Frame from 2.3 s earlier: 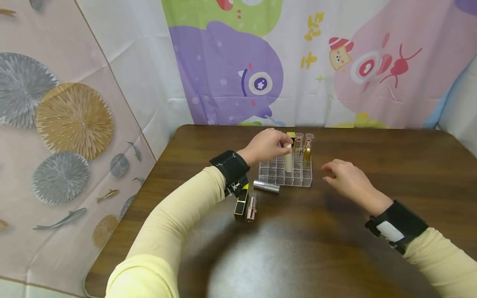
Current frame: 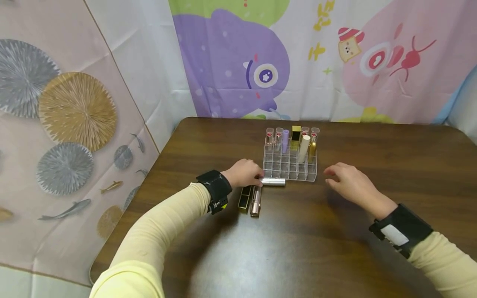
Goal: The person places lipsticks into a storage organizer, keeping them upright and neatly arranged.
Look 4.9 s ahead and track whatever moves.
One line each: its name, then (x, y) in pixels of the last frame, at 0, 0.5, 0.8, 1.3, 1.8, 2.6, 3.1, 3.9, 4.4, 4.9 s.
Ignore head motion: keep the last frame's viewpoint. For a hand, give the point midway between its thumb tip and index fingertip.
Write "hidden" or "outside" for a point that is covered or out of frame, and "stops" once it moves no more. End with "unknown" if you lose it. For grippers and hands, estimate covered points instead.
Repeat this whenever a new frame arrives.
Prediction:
silver lipstick tube: (273, 181) (274, 181) (277, 168) (295, 142) (296, 146) (295, 149) (295, 149) (295, 144) stops
black square lipstick with gold trim: (245, 198) (245, 198) (245, 198) (245, 198) (245, 198) (245, 198) (245, 198) (245, 198) (241, 189) (259, 162)
left hand: (256, 181) (262, 175) (272, 160) (292, 132) (296, 134) (293, 136) (293, 139) (247, 178) (245, 176) (253, 155)

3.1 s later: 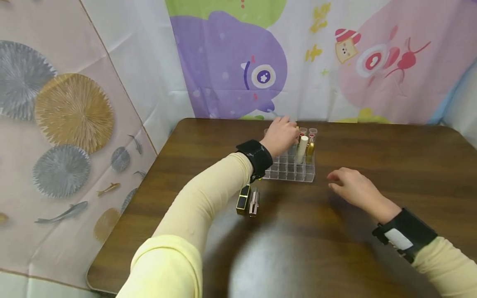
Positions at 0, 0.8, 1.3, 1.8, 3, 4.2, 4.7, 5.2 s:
black square lipstick with gold trim: (243, 199) (243, 199) (241, 189) (258, 162) (284, 143) (282, 144) stops
left hand: (291, 139) (246, 179) (244, 177) (252, 156) (279, 138) (278, 140) (283, 143) (282, 145)

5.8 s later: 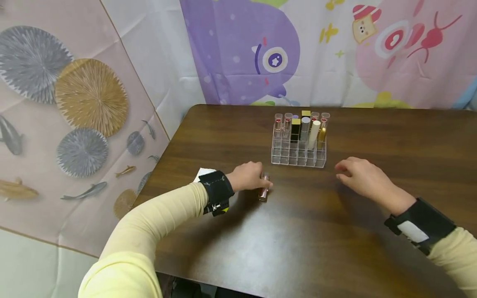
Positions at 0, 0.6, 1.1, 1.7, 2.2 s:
rose-gold lipstick with clear cap: (265, 188) (263, 169) (286, 127) (286, 129) (285, 131)
left hand: (263, 179) (264, 165) (282, 122) (285, 125) (284, 126)

